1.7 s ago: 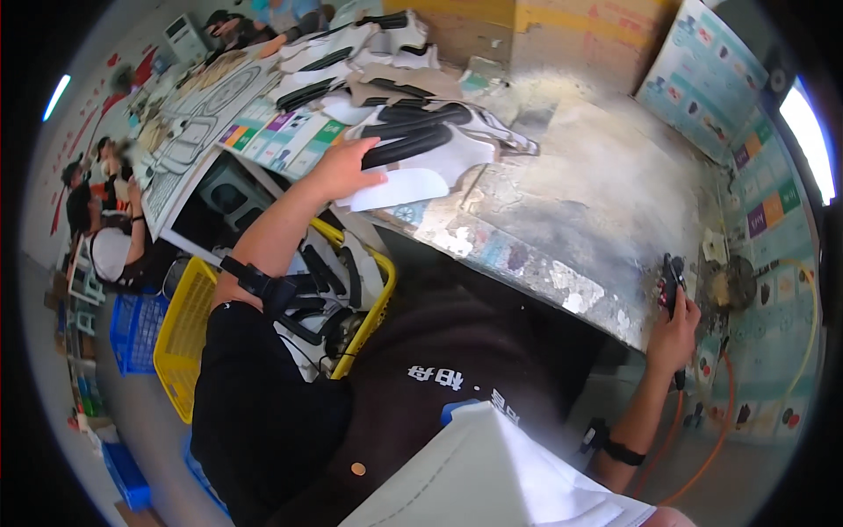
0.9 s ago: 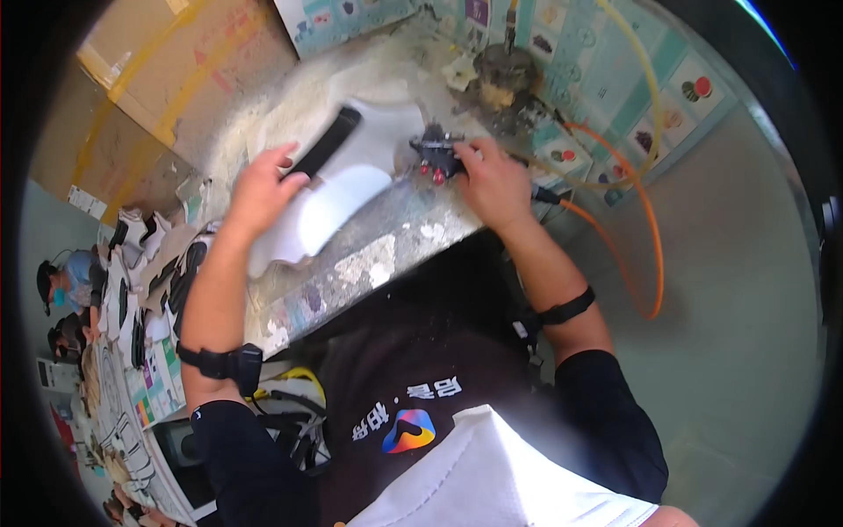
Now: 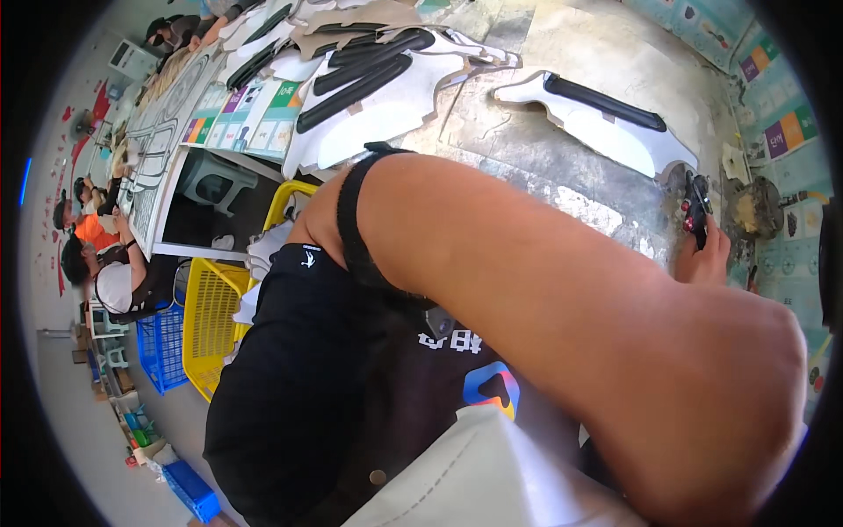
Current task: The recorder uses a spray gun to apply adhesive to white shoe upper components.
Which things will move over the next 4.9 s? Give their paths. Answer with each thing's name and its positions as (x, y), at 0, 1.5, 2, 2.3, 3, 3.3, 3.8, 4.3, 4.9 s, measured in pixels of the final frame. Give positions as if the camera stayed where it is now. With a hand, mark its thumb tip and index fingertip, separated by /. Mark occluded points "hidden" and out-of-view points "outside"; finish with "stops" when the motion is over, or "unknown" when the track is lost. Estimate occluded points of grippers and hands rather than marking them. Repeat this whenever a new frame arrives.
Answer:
black spray gun with red knobs: (697, 211) (764, 274) (755, 291) (737, 273) (702, 283) (703, 282) (698, 282) (699, 283) (691, 278)
white shoe upper with black collar: (599, 121) (617, 121) (622, 161) (609, 164) stops
left hand: (681, 501)/(711, 464) (581, 135)/(588, 130) (581, 201)/(596, 187) (619, 277)/(626, 260) (624, 282)/(629, 288) (624, 282)/(629, 290) (617, 298)/(616, 301) stops
right hand: (695, 234)/(708, 214) (758, 276)/(754, 267) (755, 308)/(746, 282) (735, 296)/(723, 265) (684, 309)/(685, 274) (687, 310)/(683, 278) (692, 314)/(663, 278) (696, 312)/(668, 277) (679, 305)/(668, 277)

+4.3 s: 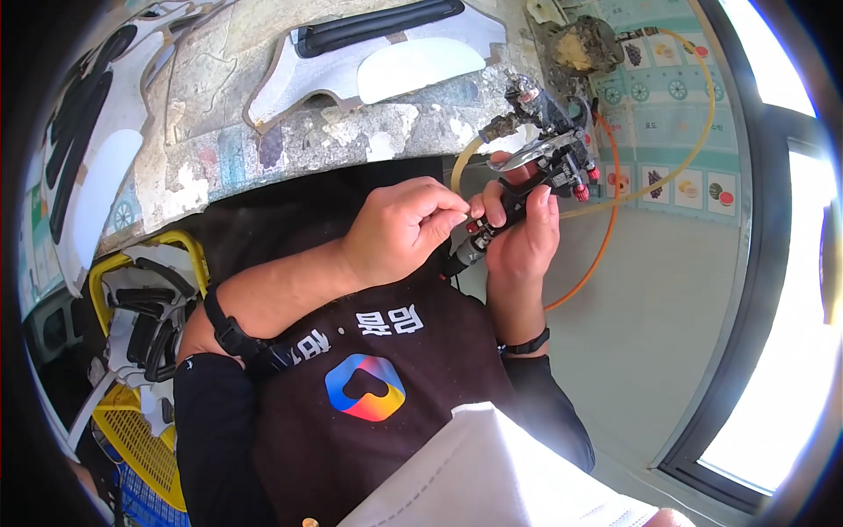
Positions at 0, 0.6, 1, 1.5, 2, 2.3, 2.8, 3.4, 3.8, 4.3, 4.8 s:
black spray gun with red knobs: (549, 153) (534, 148) (543, 148) (545, 150) (518, 153) (556, 152) (549, 157) (518, 158) (523, 158) (533, 162) (529, 161)
left hand: (455, 215)/(457, 208) (453, 206)/(454, 204) (442, 197)/(450, 199) (453, 206)/(457, 198) (439, 209)/(441, 209) (446, 213)/(447, 210) (457, 228)/(464, 215) (451, 217)/(449, 208) (446, 211)/(446, 205) (441, 219)/(436, 212) (453, 205)/(446, 194)
right hand: (559, 187)/(504, 157) (532, 183)/(504, 154) (541, 181)/(516, 152) (547, 185)/(514, 154) (520, 183)/(480, 162) (558, 187)/(530, 160) (549, 188)/(517, 159) (506, 191)/(490, 159) (505, 193)/(503, 154) stops

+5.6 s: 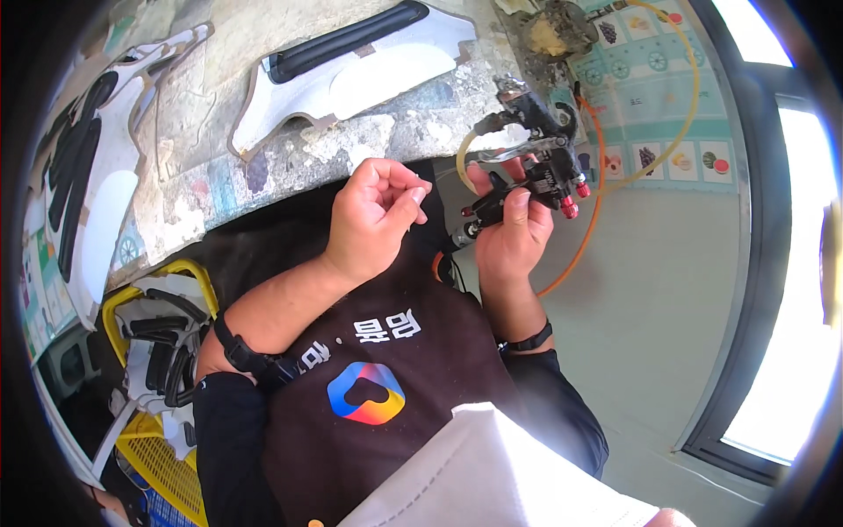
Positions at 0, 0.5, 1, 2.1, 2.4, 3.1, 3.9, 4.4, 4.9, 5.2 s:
black spray gun with red knobs: (540, 161) (641, 187) (639, 149) (380, 84) (390, 49) (367, 58) (395, 71) (471, 50) (526, 35) (547, 38)
left hand: (416, 195)/(408, 184) (372, 224)/(369, 222) (267, 266)/(251, 270) (322, 219)/(307, 179) (107, 210)/(106, 222) (95, 223)/(105, 216) (109, 208)/(103, 198) stops
right hand: (520, 192)/(522, 153) (627, 203)/(620, 172) (626, 186)/(623, 149) (402, 132)/(391, 132) (390, 104)/(420, 113) (388, 105)/(380, 101) (407, 122)/(402, 138) (470, 98)/(469, 106) (517, 67)/(516, 77) (538, 60)/(534, 71)

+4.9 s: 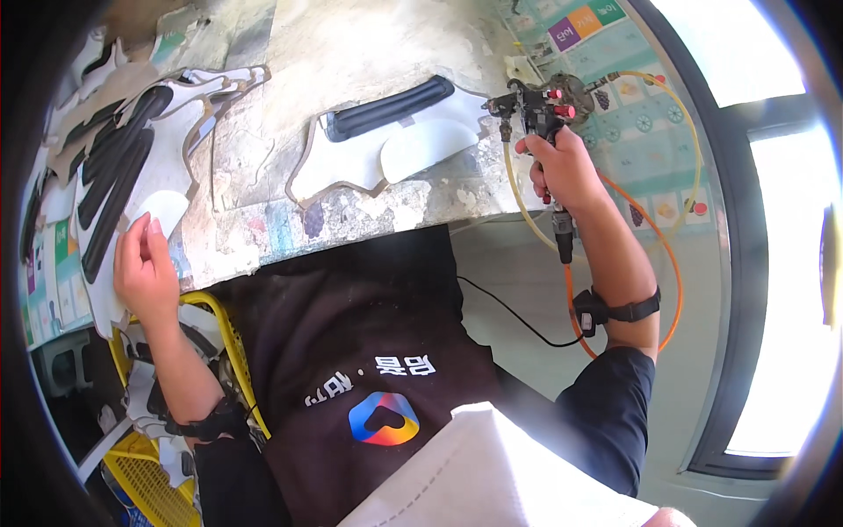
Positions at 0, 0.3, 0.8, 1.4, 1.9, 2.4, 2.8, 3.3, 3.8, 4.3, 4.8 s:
black spray gun with red knobs: (536, 112) (552, 112) (527, 93) (539, 103) (503, 74) (543, 132) (517, 152) (536, 153) (501, 187) (534, 154) (543, 122)
right hand: (529, 141)/(527, 149) (544, 133)/(540, 142) (517, 110)/(517, 117) (528, 123)/(524, 131) (495, 96)/(495, 106) (542, 153)/(534, 166) (516, 187)/(509, 201) (529, 192)/(524, 204) (504, 227)/(497, 238) (530, 183)/(525, 188) (535, 146)/(531, 154)

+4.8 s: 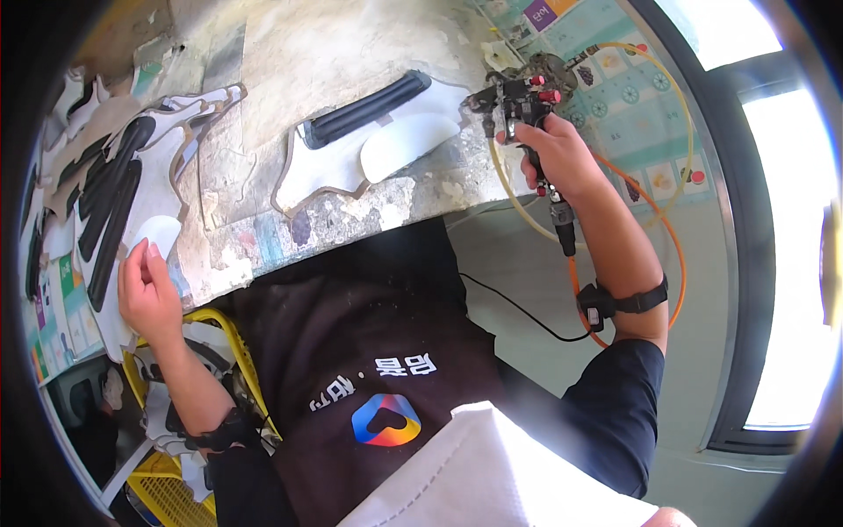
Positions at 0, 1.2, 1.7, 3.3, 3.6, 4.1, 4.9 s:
black spray gun with red knobs: (519, 104) (420, 152) (453, 168) (516, 132) (517, 130) (516, 132) (513, 125)
white shoe upper with black collar: (374, 137) (374, 137) (374, 137) (381, 89) (313, 93) (278, 117) hidden
left hand: (149, 250)/(145, 241) (152, 252)/(145, 246) (150, 251)/(145, 244) (330, 73)/(324, 68) (268, 55)/(263, 52) (218, 102)/(222, 100) unknown
right hand: (513, 129)/(511, 138) (438, 196)/(438, 211) (470, 205)/(463, 213) (499, 156)/(533, 130) (504, 156)/(534, 130) (503, 156)/(533, 130) (511, 146)/(533, 122)

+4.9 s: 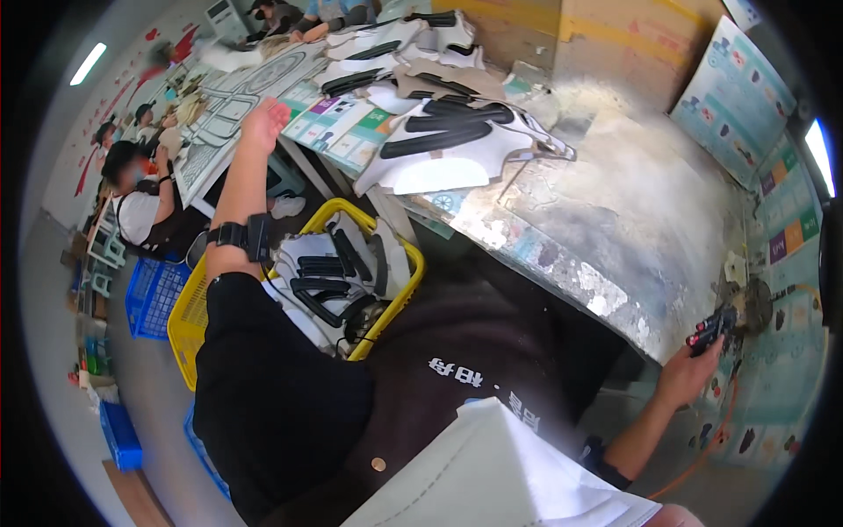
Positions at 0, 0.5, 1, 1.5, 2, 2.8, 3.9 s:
black spray gun with red knobs: (710, 331) (706, 337) (706, 336) (710, 336) (710, 339) (660, 257) (647, 222)
white shoe upper with black collar: (441, 157) (465, 156) (648, 231) (643, 246) (638, 243) (616, 238) (616, 238)
left hand: (277, 95)/(283, 98) (434, 155)/(427, 130) (646, 209)/(656, 187) (597, 258)/(615, 238) (572, 245)/(590, 236) (550, 210)/(548, 192) (453, 91)/(462, 111)
right hand: (697, 346)/(723, 337) (689, 347)/(718, 339) (686, 348)/(716, 341) (689, 347)/(721, 342) (689, 349)/(719, 344) (655, 290)/(644, 278) (637, 246)/(637, 258)

